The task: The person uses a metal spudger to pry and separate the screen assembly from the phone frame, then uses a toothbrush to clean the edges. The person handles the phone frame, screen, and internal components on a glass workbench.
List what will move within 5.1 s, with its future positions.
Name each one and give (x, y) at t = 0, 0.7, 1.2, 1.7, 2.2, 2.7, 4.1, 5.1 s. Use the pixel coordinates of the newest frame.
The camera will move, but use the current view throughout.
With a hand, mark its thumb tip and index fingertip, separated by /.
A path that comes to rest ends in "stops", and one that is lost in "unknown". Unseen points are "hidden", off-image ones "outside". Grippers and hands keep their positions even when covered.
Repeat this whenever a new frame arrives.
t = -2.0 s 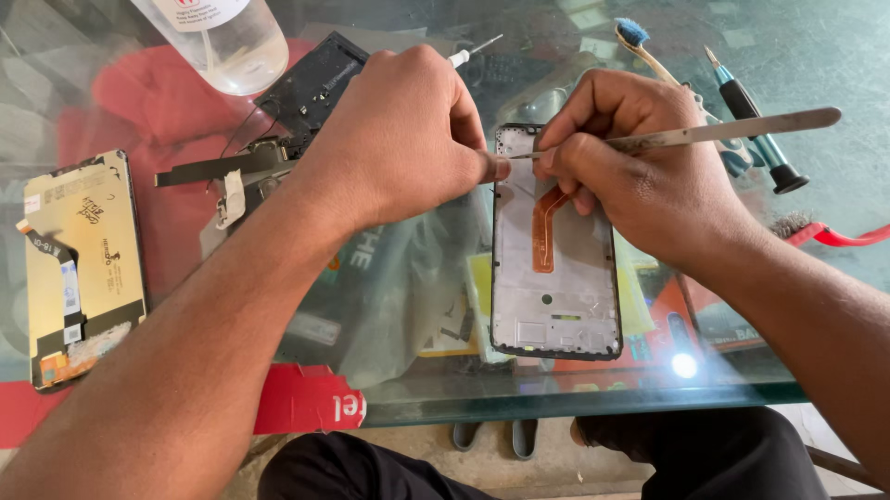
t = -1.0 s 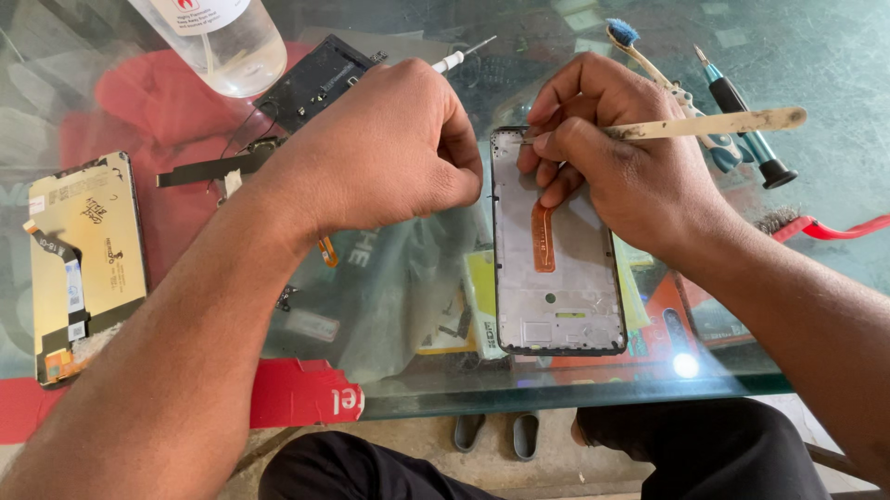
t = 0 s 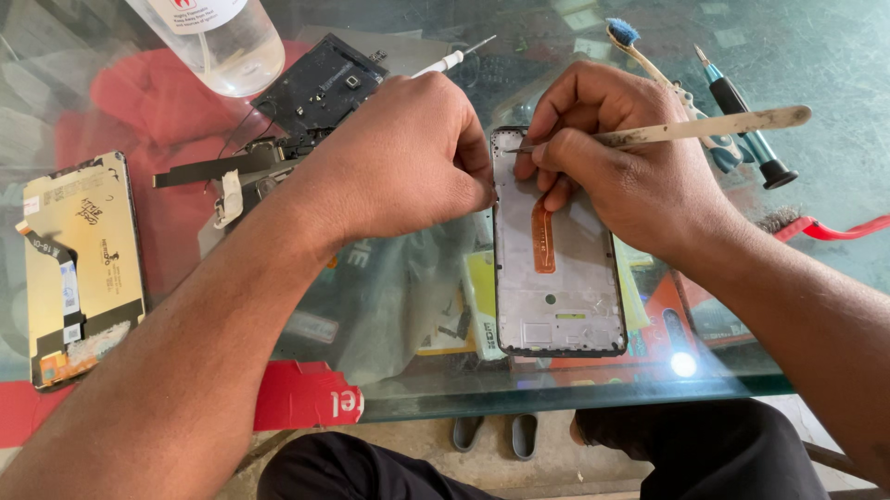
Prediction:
grey phone frame with orange flex cable: (558, 242) (548, 270) (569, 251) (563, 266) (525, 285) (540, 252) (537, 317) (523, 321)
flat metal scalpel-like spudger: (658, 133) (662, 144) (680, 128) (680, 140) (642, 146) (648, 114) (625, 185) (597, 198)
left hand: (474, 199)/(472, 184) (461, 199)/(444, 188) (509, 175)/(470, 177) (485, 191)/(462, 188) (432, 208)/(419, 197) (455, 200)/(446, 185) (469, 199)/(479, 183) (442, 212)/(451, 201)
right hand: (561, 143)/(542, 142) (547, 154)/(529, 154) (567, 137)/(553, 140) (554, 155)/(542, 159) (502, 175)/(499, 180) (527, 139)/(517, 139) (505, 208)/(504, 216) (489, 222)/(488, 228)

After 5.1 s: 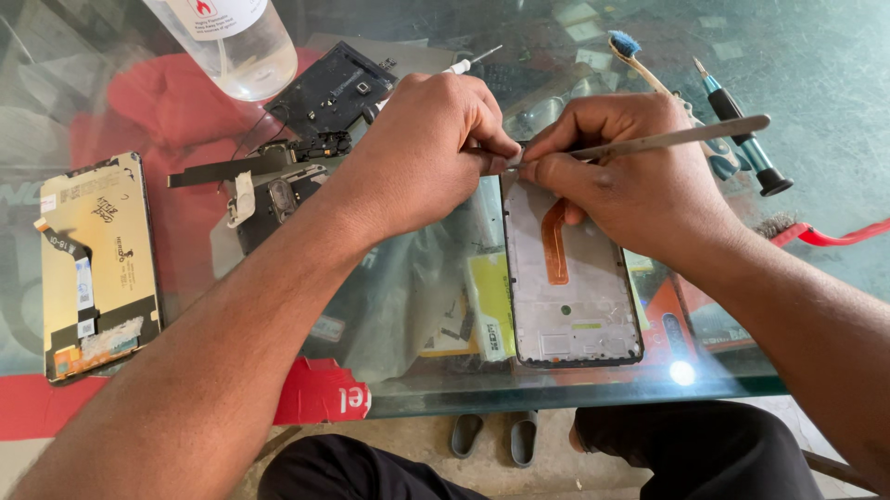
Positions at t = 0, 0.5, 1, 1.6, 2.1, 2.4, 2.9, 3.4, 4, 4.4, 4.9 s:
flat metal scalpel-like spudger: (637, 144) (641, 165) (635, 160) (641, 154) (644, 165) (645, 175) (655, 160) (655, 190) (651, 169) (654, 202) (652, 196)
left hand: (502, 162)/(511, 152) (498, 161)/(510, 150) (496, 151)/(508, 144) (499, 156)/(510, 146) (498, 154)/(510, 148) (495, 157)/(509, 148) (501, 159)/(512, 152) (500, 158)/(512, 152) (491, 159)/(513, 153) (515, 198)/(509, 157) (510, 186)/(510, 148)
right hand: (543, 169)/(541, 175) (535, 176)/(533, 184) (534, 178)/(530, 187) (541, 198)/(538, 199) (542, 217)/(538, 219) (538, 222)/(537, 226) (550, 212)/(547, 216) (548, 219)/(544, 224) (544, 201)/(547, 209) (552, 221)/(548, 226) (542, 233)/(544, 239)

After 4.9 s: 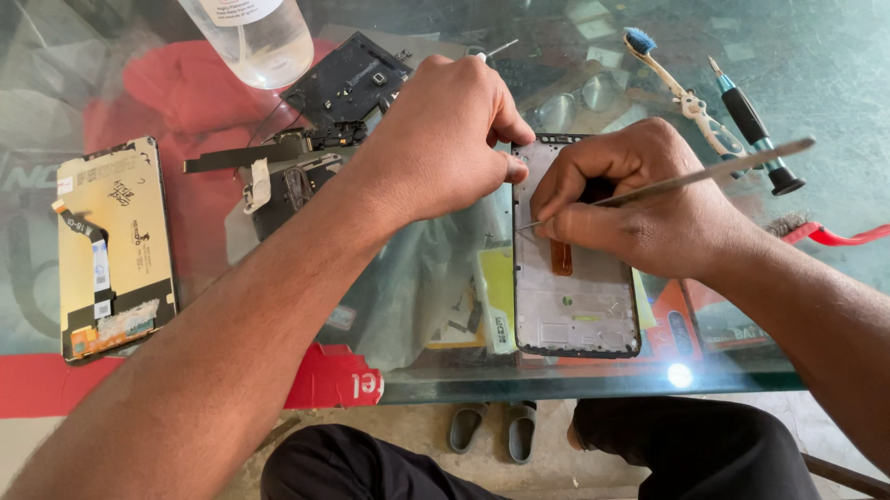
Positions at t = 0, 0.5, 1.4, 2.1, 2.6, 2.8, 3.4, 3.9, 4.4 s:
flat metal scalpel-like spudger: (666, 185) (675, 165) (666, 182) (662, 186) (664, 173) (664, 162) (662, 183) (659, 165) (663, 184)
right hand: (553, 219)/(556, 225) (564, 199)/(564, 204) (554, 207)/(556, 214) (551, 203)/(551, 208) (553, 196)/(556, 201) (555, 188)/(557, 194) (553, 204)/(553, 213) (551, 192)/(554, 199) (552, 199)/(551, 202)

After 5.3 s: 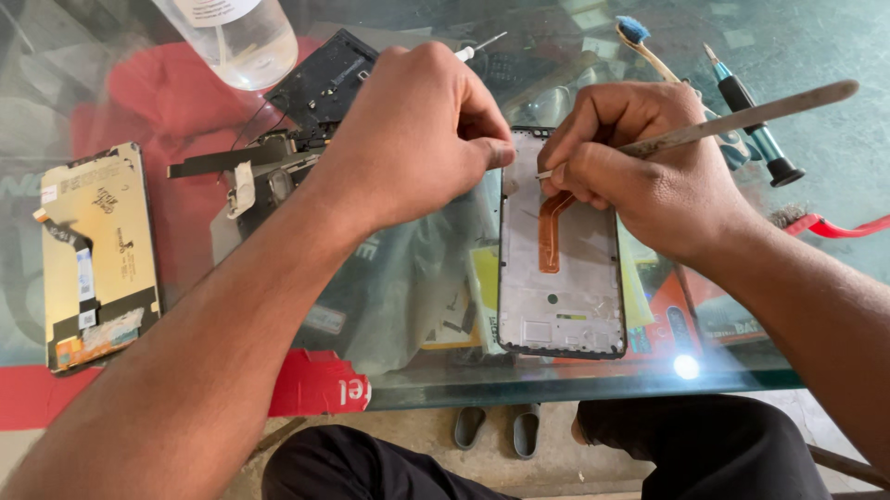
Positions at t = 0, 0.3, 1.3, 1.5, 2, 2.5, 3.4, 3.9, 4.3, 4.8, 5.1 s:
flat metal scalpel-like spudger: (695, 132) (698, 127) (660, 143) (651, 149) (643, 156) (640, 157) (654, 154) (657, 153) (650, 154) (647, 152) (652, 145)
left hand: (509, 160)/(497, 149) (501, 195)/(494, 181) (498, 185)/(443, 205) (493, 217)/(459, 217) (458, 249)/(475, 243) (486, 351)/(477, 293) (487, 260)/(490, 247) (473, 274)/(468, 270) (505, 448)/(518, 433) (544, 461)/(557, 432) (488, 224)/(515, 228)
right hand: (568, 160)/(559, 174) (581, 146)/(571, 161) (560, 163)/(549, 167) (557, 168)/(549, 171) (549, 175)/(543, 179) (546, 174)/(540, 178) (556, 176)/(550, 180) (551, 174)/(548, 178) (550, 174)/(545, 178) (552, 174)/(547, 177) (557, 157)/(549, 162)

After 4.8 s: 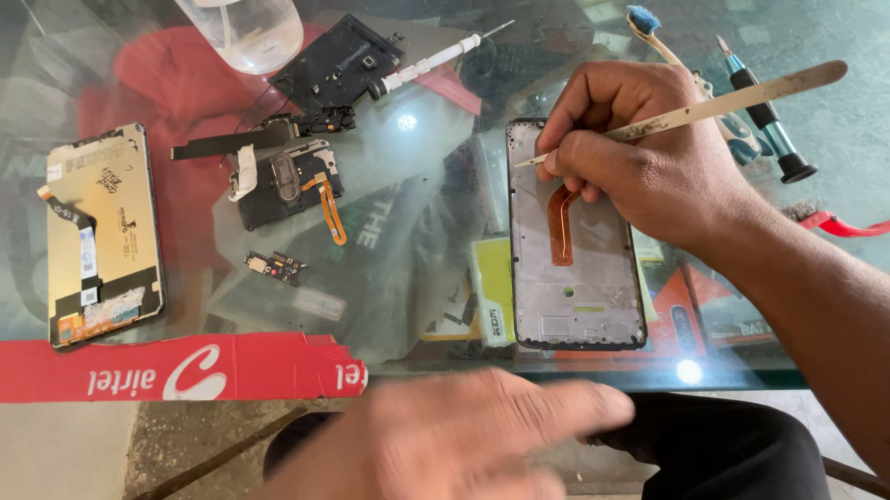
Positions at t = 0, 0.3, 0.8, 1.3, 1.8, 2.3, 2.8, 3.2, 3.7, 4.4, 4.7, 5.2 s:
grey phone frame with orange flex cable: (574, 235) (576, 232) (579, 234) (585, 237) (580, 233) (580, 235) (551, 175) (579, 176) (578, 218) (566, 221) stops
flat metal scalpel-like spudger: (680, 117) (686, 107) (692, 109) (683, 113) (722, 98) (743, 97) (681, 114) (711, 106) (770, 110) (663, 58) (637, 108) (627, 132)
left hand: (545, 496)/(563, 459) (484, 201)/(517, 205) (528, 268)/(525, 252) (573, 465)/(578, 451) (537, 136)/(511, 107) (541, 170)/(518, 117) (534, 80)/(539, 26) (546, 60)/(543, 100) (517, 101)/(522, 108) (480, 113)/(490, 102) (484, 120)/(495, 102) (487, 120)/(501, 99)
right hand: (563, 145)/(557, 149) (569, 125)/(560, 130) (563, 125)/(560, 132) (567, 127)/(561, 137) (609, 95)/(593, 100) (627, 78)/(610, 81) (575, 122)/(644, 78) (600, 69)/(663, 83) outside/(640, 25) (549, 74)/(556, 81) (557, 134)/(553, 123) (543, 146)/(545, 137)

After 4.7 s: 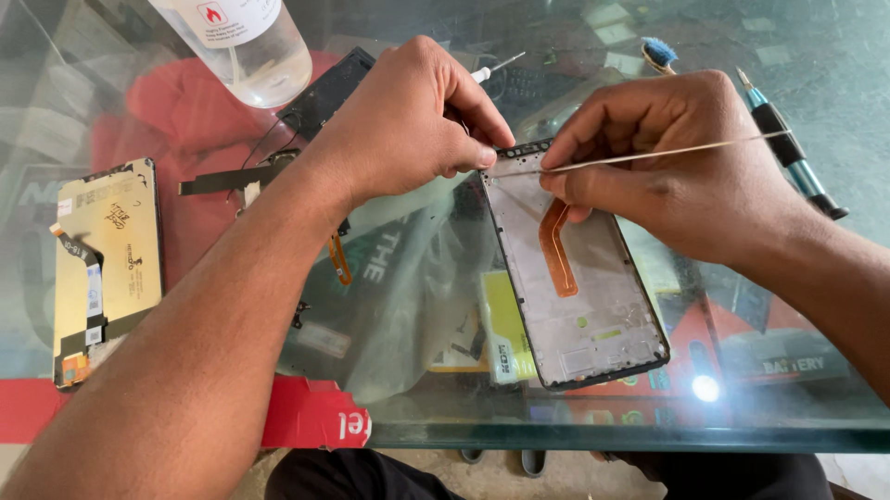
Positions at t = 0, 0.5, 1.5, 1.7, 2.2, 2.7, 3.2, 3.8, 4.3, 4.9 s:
grey phone frame with orange flex cable: (574, 262) (575, 264) (565, 272) (564, 271) (561, 272) (561, 273) (561, 258) (554, 61) (600, 49) (590, 86)
flat metal scalpel-like spudger: (644, 156) (634, 177) (627, 183) (626, 177) (632, 167) (652, 143) (663, 146) (759, 110) (806, 78) (774, 79)
left hand: (488, 160)/(500, 142) (492, 159)/(506, 138) (493, 158)/(499, 145) (493, 156)/(499, 146) (495, 153)/(501, 146) (484, 156)/(503, 142) (508, 127)/(495, 132) (534, 57)/(512, 17) (364, 92)/(285, 20) (284, 283)/(214, 228)
right hand: (562, 178)/(559, 167) (549, 189)/(550, 180) (546, 191)/(554, 192) (549, 190)/(557, 189) (546, 181)/(558, 186) (562, 138)/(543, 148) (574, 170)/(627, 131) (608, 122)/(707, 84) (643, 66)/(748, 72) (634, 86)/(713, 82)

